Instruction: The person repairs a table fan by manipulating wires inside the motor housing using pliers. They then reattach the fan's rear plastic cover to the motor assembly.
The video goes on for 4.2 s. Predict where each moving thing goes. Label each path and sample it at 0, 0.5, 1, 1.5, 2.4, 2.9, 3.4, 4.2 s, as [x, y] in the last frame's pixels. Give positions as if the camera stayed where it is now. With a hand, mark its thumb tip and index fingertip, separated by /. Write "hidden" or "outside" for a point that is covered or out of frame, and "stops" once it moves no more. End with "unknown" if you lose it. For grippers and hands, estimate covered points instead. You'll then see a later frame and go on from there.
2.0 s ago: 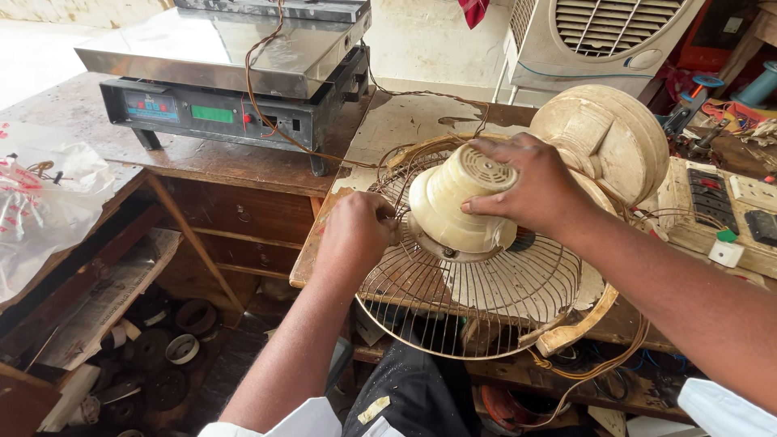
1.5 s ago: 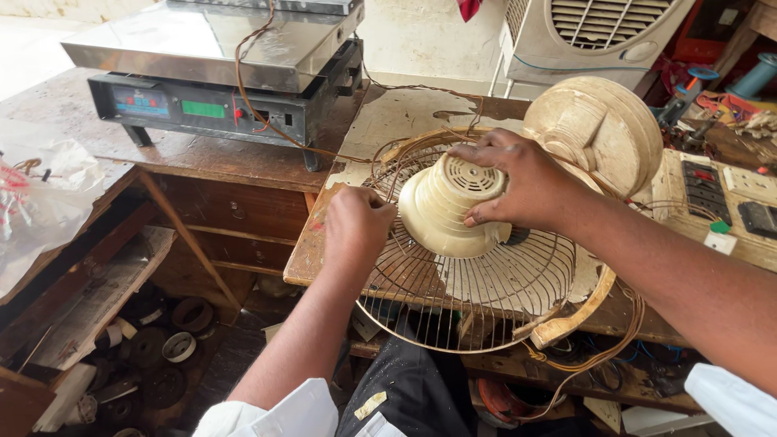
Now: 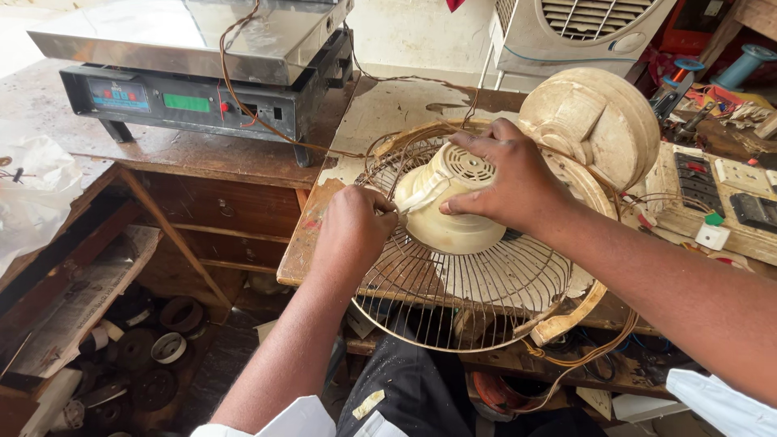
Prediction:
left hand: [392, 219]/[391, 211] [395, 219]/[386, 209] [397, 222]/[380, 218] [392, 220]/[380, 219] [437, 227]/[404, 151] [460, 231]/[412, 156] [463, 237]/[418, 165] [458, 226]/[406, 149]
right hand: [451, 214]/[459, 139] [429, 214]/[460, 136] [423, 219]/[444, 141] [425, 224]/[428, 148] [429, 234]/[425, 150] [458, 224]/[459, 141] [467, 230]/[457, 146] [565, 199]/[568, 196]

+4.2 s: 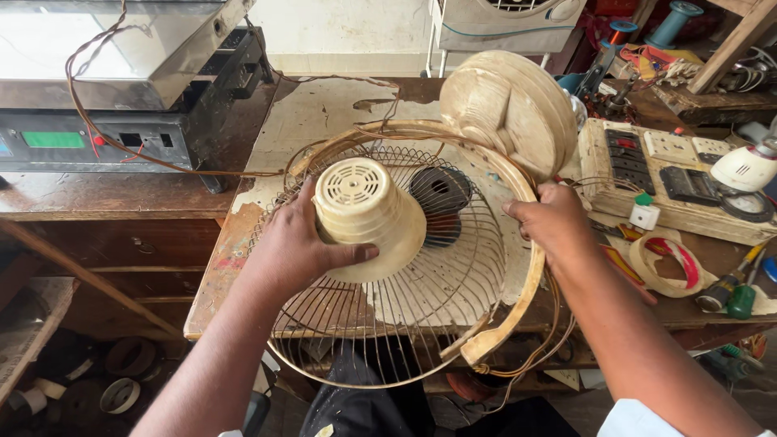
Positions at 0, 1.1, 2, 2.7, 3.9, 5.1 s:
cream table fan with wire grille: [395, 231] [395, 190] [409, 176] [422, 166] [436, 156] [437, 152]
left hand: [378, 259]/[317, 174] [382, 254]/[309, 158] [387, 267]/[336, 149] [416, 256]/[358, 135] [426, 234]/[385, 111] [421, 235]/[394, 110]
right hand: [501, 204]/[505, 198] [566, 143]/[574, 118] [585, 186]/[585, 171] [590, 199]/[595, 176] [588, 202]/[593, 186] [590, 204]/[600, 183]

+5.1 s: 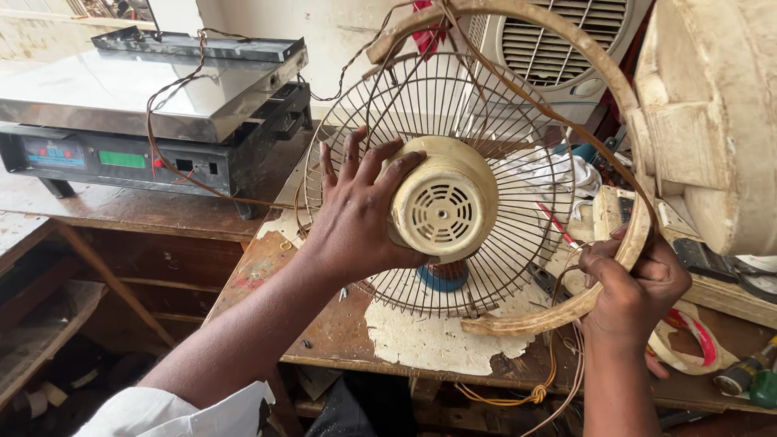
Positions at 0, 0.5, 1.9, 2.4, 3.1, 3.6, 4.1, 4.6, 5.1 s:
cream table fan with wire grille: [455, 194] [459, 200] [465, 202] [479, 199] [446, 211] [466, 216] [468, 217] [464, 210] [467, 217]
left hand: [433, 269]/[419, 154] [442, 264]/[424, 162] [439, 249]/[417, 159] [407, 229]/[411, 155] [387, 238]/[389, 172] [425, 234]/[419, 177] [460, 219]/[446, 153] [462, 223]/[434, 152] [462, 228]/[432, 152]
right hand: [599, 258]/[608, 239] [600, 259]/[607, 238] [605, 250]/[609, 235] [590, 246]/[599, 210] [561, 238]/[567, 206] [585, 218]/[592, 192] [593, 243]/[593, 236] [615, 206]/[650, 203] [438, 198]/[457, 142]

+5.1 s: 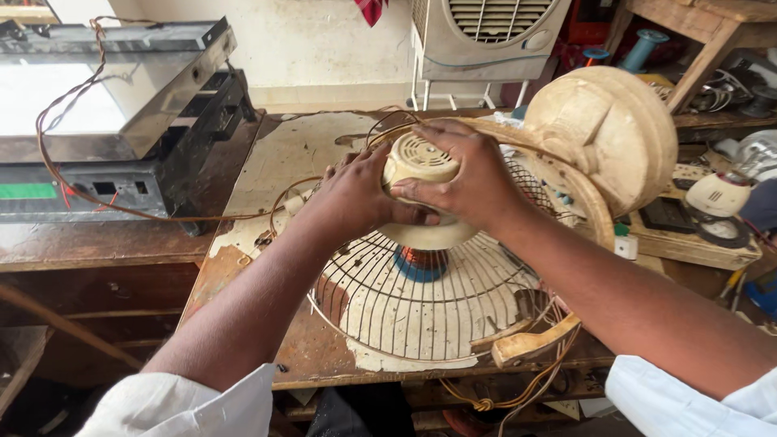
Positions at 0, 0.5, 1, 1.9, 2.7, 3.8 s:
cream table fan with wire grille: [437, 212] [446, 206] [453, 212] [445, 219] stops
left hand: [433, 226]/[389, 142] [400, 237]/[365, 148] [311, 416]/[286, 342] [193, 309]/[188, 335] [455, 234]/[424, 98] [439, 221]/[415, 138]
right hand: [403, 196]/[415, 129] [408, 190]/[418, 125] [415, 193]/[424, 131] [409, 202]/[424, 133] [419, 202]/[437, 127] [434, 124]/[430, 143]

